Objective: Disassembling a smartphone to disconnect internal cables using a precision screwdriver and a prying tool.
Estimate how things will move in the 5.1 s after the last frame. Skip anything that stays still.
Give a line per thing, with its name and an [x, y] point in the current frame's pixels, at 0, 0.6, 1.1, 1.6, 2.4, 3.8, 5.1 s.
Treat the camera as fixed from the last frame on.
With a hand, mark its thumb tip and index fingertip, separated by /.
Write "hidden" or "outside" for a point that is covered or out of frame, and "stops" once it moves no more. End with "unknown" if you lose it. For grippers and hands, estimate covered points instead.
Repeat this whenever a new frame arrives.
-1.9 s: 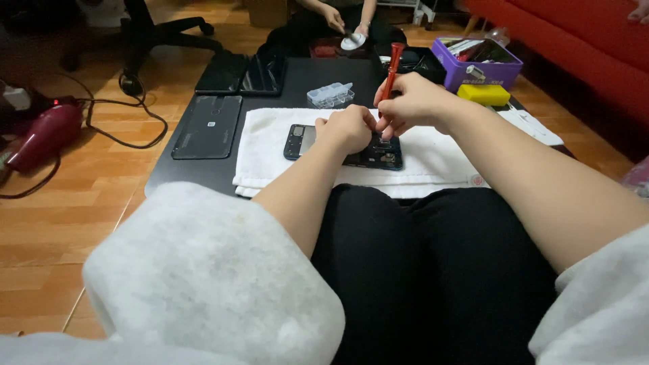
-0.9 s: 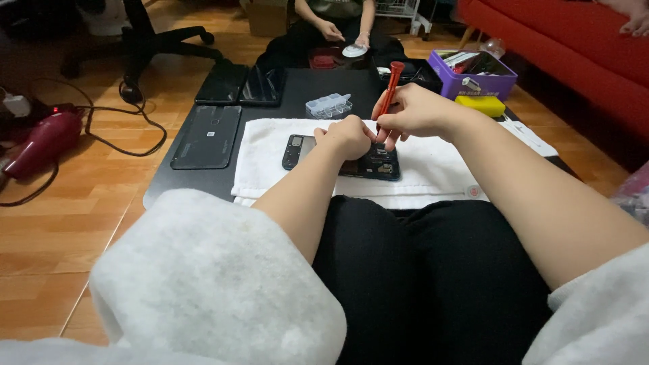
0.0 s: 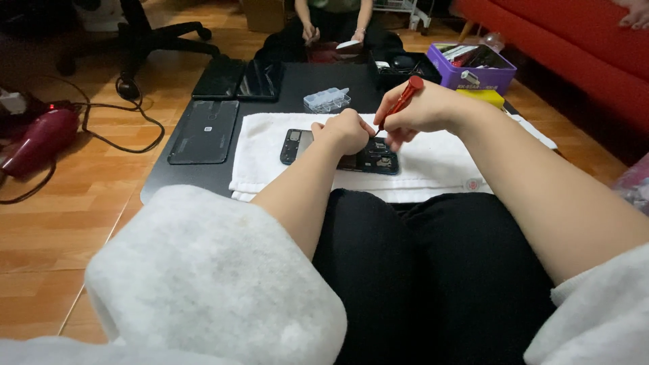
left hand: [357, 135]/[374, 138] [358, 136]/[374, 139] [357, 135]/[375, 141] [356, 135]/[374, 140] [355, 135]/[374, 140] [356, 136]/[375, 138] [376, 133]/[367, 120]
right hand: [387, 130]/[376, 130] [379, 131]/[380, 125] [373, 102]/[375, 126] [377, 134]/[382, 127] [380, 126]/[392, 132] [384, 137]/[379, 131] [381, 117]/[386, 127]

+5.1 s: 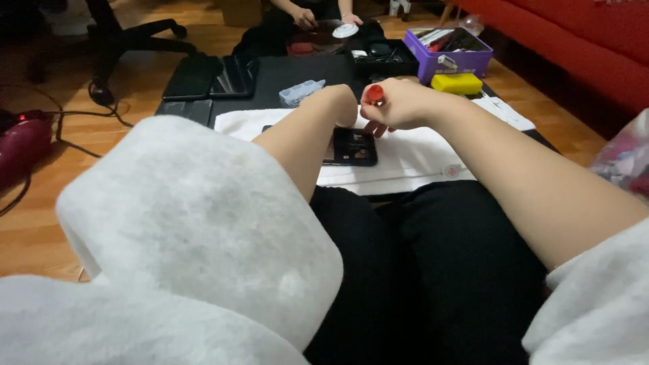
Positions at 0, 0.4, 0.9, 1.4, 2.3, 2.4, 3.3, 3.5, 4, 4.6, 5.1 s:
left hand: [354, 127]/[345, 114] [341, 122]/[341, 118] [343, 121]/[346, 119] [341, 119]/[342, 118] [327, 123]/[332, 117] [327, 125]/[330, 119] [336, 123]/[332, 120] [332, 122]/[329, 122] [336, 124]/[331, 126] [332, 124]/[333, 118] [331, 121]/[325, 118]

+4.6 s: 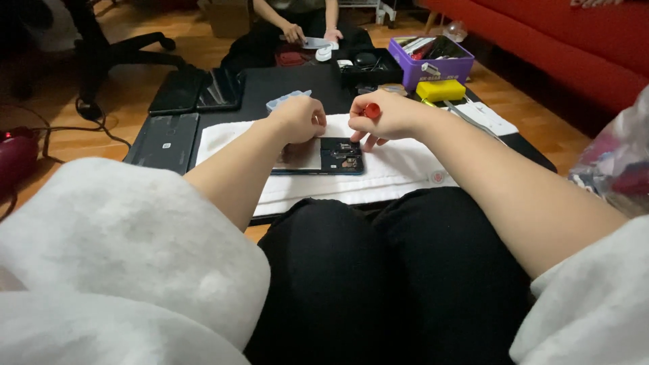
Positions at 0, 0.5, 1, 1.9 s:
left hand: [322, 133]/[323, 127] [321, 130]/[315, 127] [318, 127]/[311, 131] [286, 113]/[287, 105]

